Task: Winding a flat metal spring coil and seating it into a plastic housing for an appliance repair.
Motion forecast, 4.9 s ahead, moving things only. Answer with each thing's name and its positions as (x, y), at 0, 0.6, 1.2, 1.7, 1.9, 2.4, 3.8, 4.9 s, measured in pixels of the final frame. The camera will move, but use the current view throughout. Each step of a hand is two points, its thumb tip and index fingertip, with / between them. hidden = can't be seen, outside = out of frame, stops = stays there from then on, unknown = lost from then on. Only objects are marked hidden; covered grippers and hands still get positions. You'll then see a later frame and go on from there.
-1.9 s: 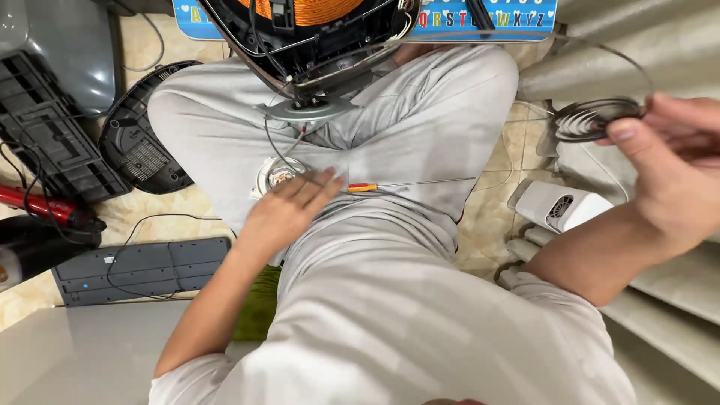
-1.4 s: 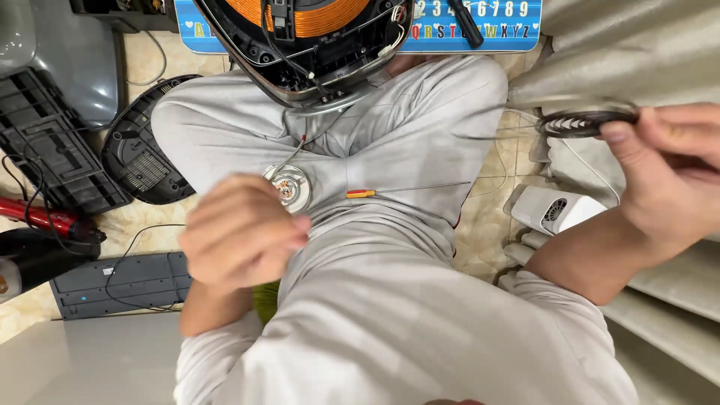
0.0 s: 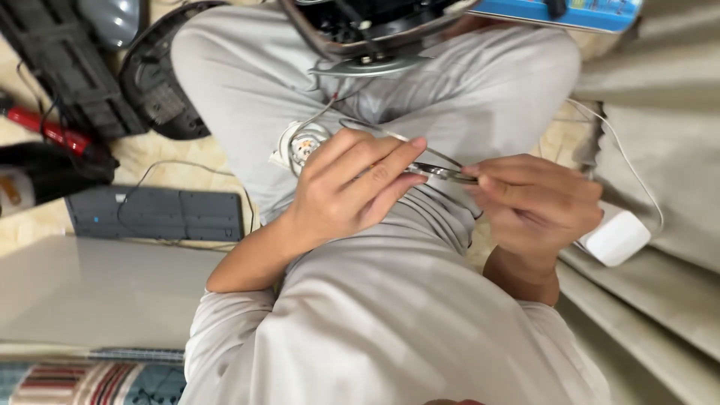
flat metal spiral spring: (436, 172) (251, 149) (132, 156) (117, 159) (124, 156) (160, 140) (318, 164) (313, 167)
round white plastic housing: (291, 147) (291, 147) (291, 147) (291, 147) (291, 147) (291, 147) (291, 147) (306, 157)
white reel disc with grey cord: (306, 147) (306, 147) (306, 147) (309, 164) (314, 159) (437, 147) (426, 154) (426, 154)
left hand: (423, 175)/(418, 146) (242, 141)/(254, 124) (96, 148)/(142, 145) (68, 152)/(112, 148) (80, 148)/(119, 145) (122, 132)/(151, 135) (307, 150)/(325, 142) (305, 155)/(309, 147)
right hand: (467, 175)/(481, 181) (261, 147)/(262, 140) (312, 199)/(304, 148) (312, 175)/(347, 172) (350, 150)/(360, 147) (484, 98)/(445, 100) (327, 160)/(328, 138) (318, 164)/(321, 142)

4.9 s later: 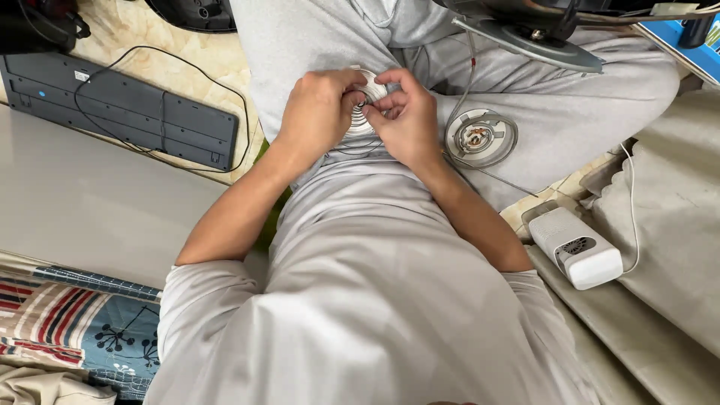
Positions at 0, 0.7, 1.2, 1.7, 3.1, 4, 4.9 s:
flat metal spiral spring: (358, 113) (352, 109) (354, 107) (359, 106) (358, 101) (355, 94) (358, 90)
round white plastic housing: (362, 101) (356, 91) (363, 89) (381, 91) (367, 96) (362, 91) (360, 90)
left hand: (354, 95)/(361, 87) (341, 93)/(351, 87) (347, 86)/(352, 89) (364, 84)/(367, 77) (356, 72)/(344, 77) (335, 69)/(327, 75) (307, 78)/(313, 61)
right hand: (363, 110)/(376, 85) (353, 105)/(368, 86) (356, 104)/(366, 91) (357, 106)/(372, 75) (376, 84)/(364, 70) (334, 145)/(364, 54) (341, 119)/(354, 50)

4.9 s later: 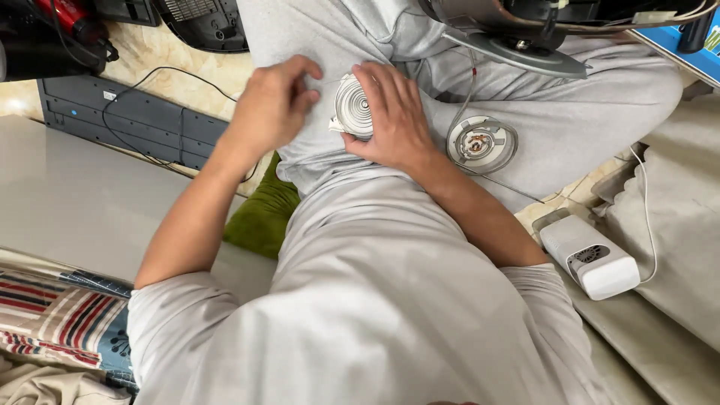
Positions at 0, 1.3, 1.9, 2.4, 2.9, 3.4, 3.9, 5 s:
left hand: (312, 96)/(318, 80) (282, 138)/(315, 78) (327, 105)/(346, 80) (344, 115)/(349, 77) (329, 106)/(345, 88) (302, 118)/(326, 85) (335, 97)/(342, 73) (332, 79)/(353, 65)
right hand: (345, 133)/(355, 69) (346, 129)/(362, 67) (347, 130)/(362, 71) (347, 130)/(363, 72) (348, 129)/(363, 72) (344, 129)/(361, 71) (343, 126)/(362, 69) (329, 145)/(361, 54)

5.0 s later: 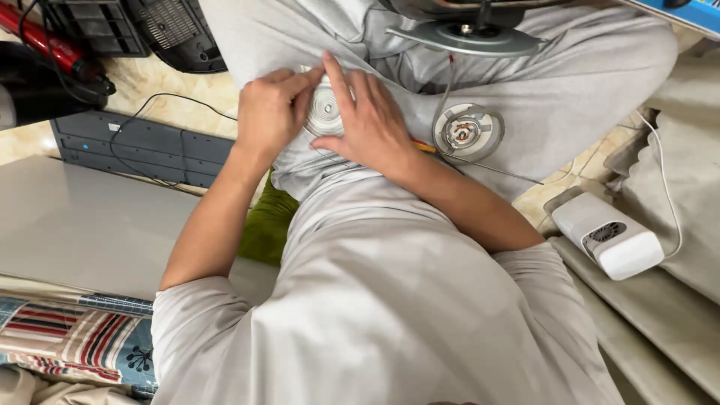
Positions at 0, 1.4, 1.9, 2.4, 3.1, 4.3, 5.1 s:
left hand: (305, 84)/(324, 67) (308, 82)/(307, 76) (301, 70)/(293, 78) (304, 76)/(299, 77) (307, 76)/(306, 71) (308, 80)/(303, 77) (302, 92)/(313, 75)
right hand: (314, 148)/(329, 55) (337, 143)/(312, 65) (310, 136)/(331, 65) (336, 139)/(311, 62) (322, 143)/(322, 60) (314, 137)/(328, 71) (319, 137)/(321, 77)

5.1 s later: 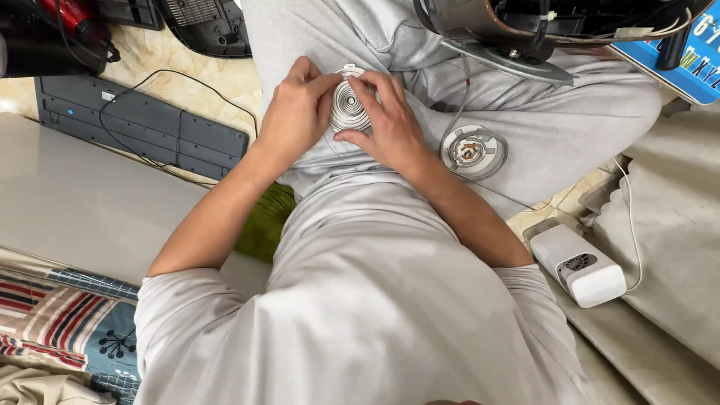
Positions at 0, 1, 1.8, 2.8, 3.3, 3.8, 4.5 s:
flat metal spiral spring: (350, 101) (351, 101) (355, 105) (424, 100) (687, 146) (688, 103) (699, 120)
round white plastic housing: (350, 99) (351, 100) (355, 103) (424, 99) (691, 144) (696, 101) (700, 122)
left hand: (330, 90)/(343, 76) (327, 93)/(340, 76) (345, 97)/(356, 78) (412, 174)/(423, 74) (679, 138)/(704, 100) (675, 101)/(711, 68) (687, 122)/(703, 101)
right hand: (335, 137)/(351, 79) (340, 153)/(351, 127) (356, 138)/(351, 105) (436, 158)/(430, 148) (639, 197)/(647, 205) (685, 161)/(673, 156) outside

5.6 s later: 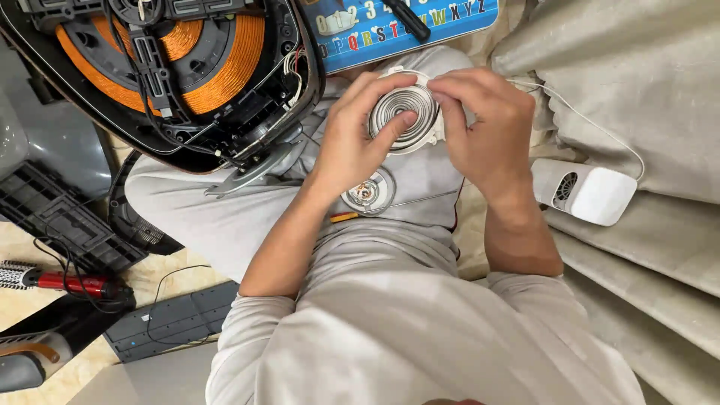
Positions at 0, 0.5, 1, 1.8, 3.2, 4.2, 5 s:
flat metal spiral spring: (403, 114) (400, 109) (406, 115) (405, 113) (411, 120) (391, 97) (404, 109)
round white plastic housing: (405, 110) (401, 107) (410, 113) (408, 110) (409, 118) (390, 94) (402, 100)
left hand: (414, 113)/(415, 81) (410, 105)/(407, 70) (413, 113)/(403, 92) (410, 112)/(409, 81) (406, 108)/(410, 86) (395, 91)/(380, 63) (404, 100)/(376, 99)
right hand: (442, 87)/(430, 86) (446, 87)/(438, 82) (474, 77)/(464, 78) (475, 91)/(463, 85) (441, 92)/(438, 90) (443, 155)/(435, 141) (479, 131)/(474, 116)

